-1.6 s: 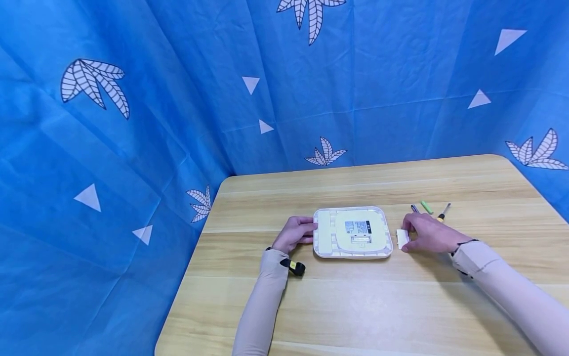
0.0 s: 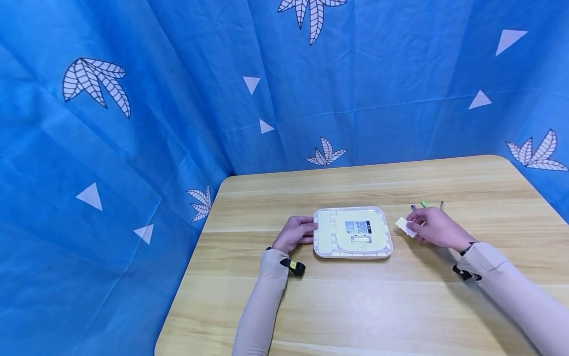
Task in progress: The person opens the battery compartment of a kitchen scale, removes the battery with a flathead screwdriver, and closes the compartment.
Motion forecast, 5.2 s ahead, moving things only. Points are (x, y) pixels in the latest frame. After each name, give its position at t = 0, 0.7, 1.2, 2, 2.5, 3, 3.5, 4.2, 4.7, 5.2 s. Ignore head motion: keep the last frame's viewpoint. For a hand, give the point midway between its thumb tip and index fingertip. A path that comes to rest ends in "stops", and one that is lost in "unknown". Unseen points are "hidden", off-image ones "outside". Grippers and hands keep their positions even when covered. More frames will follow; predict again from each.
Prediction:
small white battery cover: (406, 227) (394, 222) (379, 232) (370, 239) (366, 241) (362, 242) (359, 240) stops
right hand: (405, 226) (393, 222) (377, 230) (362, 241) (358, 244) (359, 245) (362, 245) stops

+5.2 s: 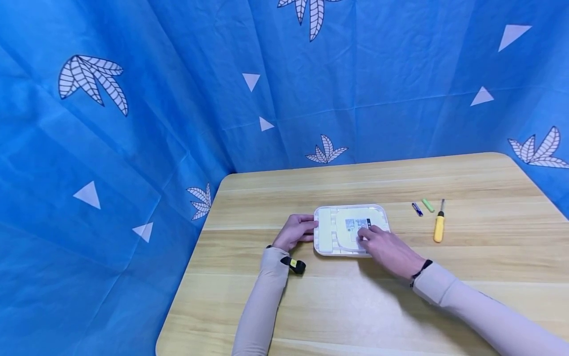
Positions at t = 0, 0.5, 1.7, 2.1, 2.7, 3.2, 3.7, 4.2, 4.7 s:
white and yellow kitchen scale: (353, 230) (353, 231) (353, 230) (354, 231) (353, 231) (353, 231) (353, 228) (353, 222) (353, 216)
left hand: (315, 221) (315, 222) (315, 222) (315, 223) (315, 224) (316, 224) (314, 220) (313, 213) (313, 209)
right hand: (365, 243) (361, 247) (385, 221) (385, 224) (384, 227) (386, 225) (387, 223) (388, 216) (387, 210)

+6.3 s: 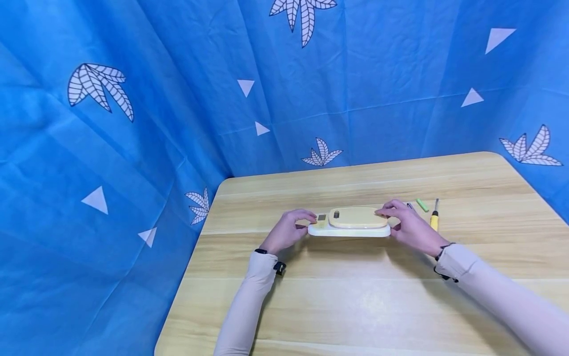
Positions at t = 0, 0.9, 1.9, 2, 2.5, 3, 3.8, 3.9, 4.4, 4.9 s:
white and yellow kitchen scale: (349, 222) (350, 232) stops
left hand: (310, 227) (314, 235) (312, 221) (312, 217) (321, 211) (322, 212) (317, 224) (317, 226) (321, 240) (323, 245)

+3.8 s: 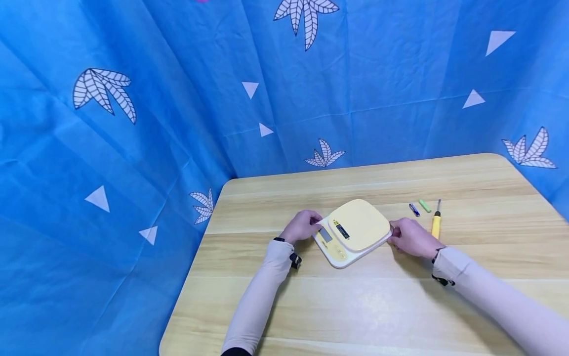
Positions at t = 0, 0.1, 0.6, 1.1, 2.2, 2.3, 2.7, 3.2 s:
left hand: (320, 224) (319, 226) (323, 240) (326, 245) (331, 252) stops
right hand: (385, 240) (386, 238) (377, 223) (373, 212) (365, 204) (364, 204) (364, 204) (359, 201)

